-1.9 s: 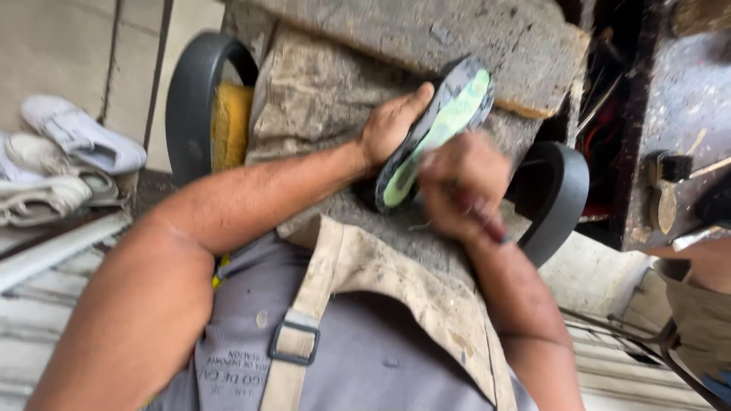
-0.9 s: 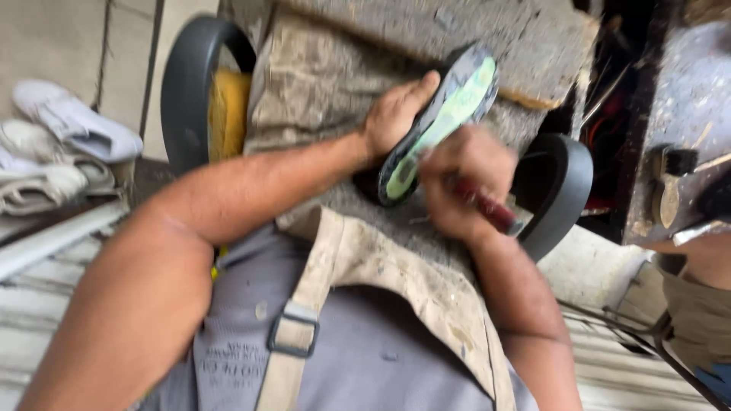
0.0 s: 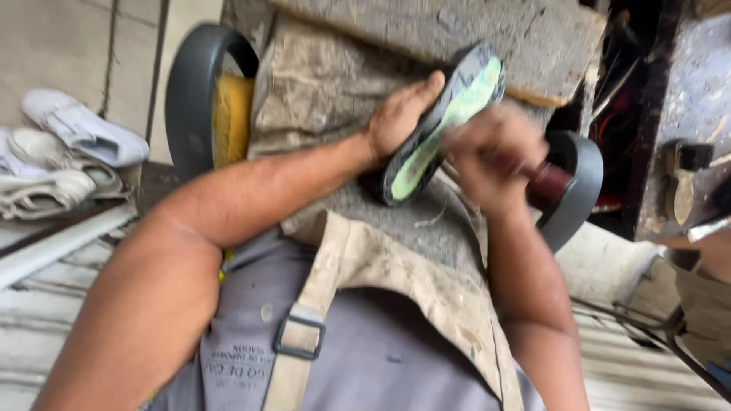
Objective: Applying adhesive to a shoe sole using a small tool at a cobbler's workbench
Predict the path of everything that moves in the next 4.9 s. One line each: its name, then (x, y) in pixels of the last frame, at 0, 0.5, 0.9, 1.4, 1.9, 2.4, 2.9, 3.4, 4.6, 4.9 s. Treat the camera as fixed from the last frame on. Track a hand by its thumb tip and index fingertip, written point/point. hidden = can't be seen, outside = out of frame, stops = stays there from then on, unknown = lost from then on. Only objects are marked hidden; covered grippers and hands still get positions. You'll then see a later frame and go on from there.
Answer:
black shoe with green sole: (442, 123) (443, 122) (433, 114) (444, 103) (441, 109) (440, 117) (441, 112) (438, 98) (439, 132) (462, 92)
small tool with dark red handle: (514, 167) (449, 217) (514, 128) (500, 170) (484, 193) (497, 178) (497, 181) (525, 115) (552, 144) (515, 141)
left hand: (439, 78)/(448, 108) (435, 80)/(441, 115) (381, 76)/(414, 96) (416, 175)/(415, 87) (398, 181)/(402, 142) (387, 171)/(392, 145) (386, 180)/(374, 172) (385, 177)/(386, 162) (393, 136)/(422, 87) (482, 58)/outside
right hand: (463, 114)/(480, 132) (402, 188)/(406, 194) (477, 95)/(488, 94) (427, 147)/(449, 140) (412, 165)/(426, 167) (421, 161)/(430, 162) (424, 149)/(435, 160) (446, 114)/(448, 122) (492, 104)/(506, 100) (494, 94)/(504, 95)

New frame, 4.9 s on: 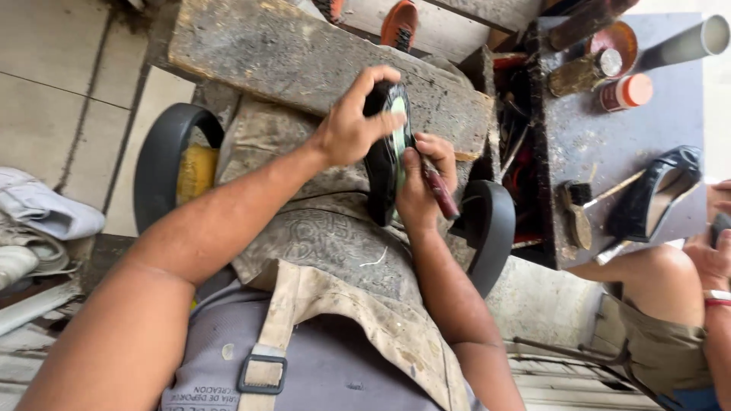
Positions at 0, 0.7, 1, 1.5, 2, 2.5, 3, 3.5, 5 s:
small tool with dark red handle: (435, 183) (485, 122) (490, 113) (488, 107) (464, 118) (463, 121) (446, 154) (494, 190) (490, 198)
left hand: (398, 123)/(398, 81) (422, 56)/(419, 78) (424, 56)/(418, 77) (430, 54)/(425, 86) (434, 58)/(400, 80) (434, 59)/(402, 79) (433, 59)/(406, 82) (436, 47)/(435, 91) (390, 116)/(392, 125)
right hand: (414, 148)/(421, 149) (439, 108)/(449, 111) (436, 106)/(449, 107) (433, 106)/(442, 104) (415, 113)/(428, 113) (410, 119)/(424, 115) (400, 150)/(412, 156) (448, 178)/(460, 172) (442, 185)/(448, 190)

